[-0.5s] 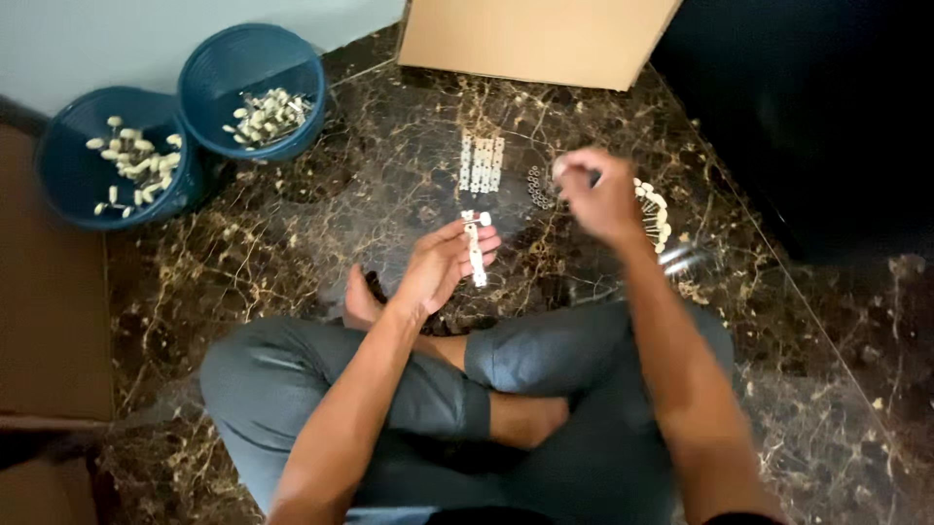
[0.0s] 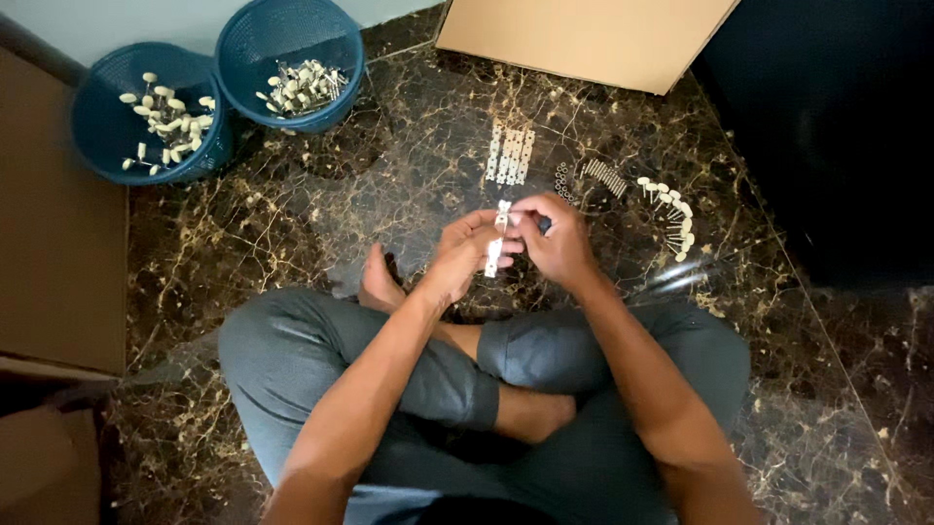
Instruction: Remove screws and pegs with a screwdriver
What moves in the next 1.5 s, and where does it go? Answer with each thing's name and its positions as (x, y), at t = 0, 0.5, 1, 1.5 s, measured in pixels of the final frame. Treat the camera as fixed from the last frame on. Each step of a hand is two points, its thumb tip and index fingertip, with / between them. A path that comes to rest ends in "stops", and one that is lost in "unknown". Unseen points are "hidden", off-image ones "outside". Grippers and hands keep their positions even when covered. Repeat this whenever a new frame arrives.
white plastic strip with holes: (496, 239) (495, 217) (501, 215) (489, 216)
black-handled screwdriver: (543, 225) (540, 223) (540, 264) (748, 220)
metal peg with white knob: (514, 217) (511, 215) (514, 216) (715, 174)
left hand: (503, 224)/(508, 217) (490, 227)/(501, 233) (490, 229)/(501, 231) (481, 228)/(494, 232)
right hand: (512, 216)/(508, 209) (511, 212)/(508, 214) (512, 217)/(512, 221) (709, 172)/(703, 159)

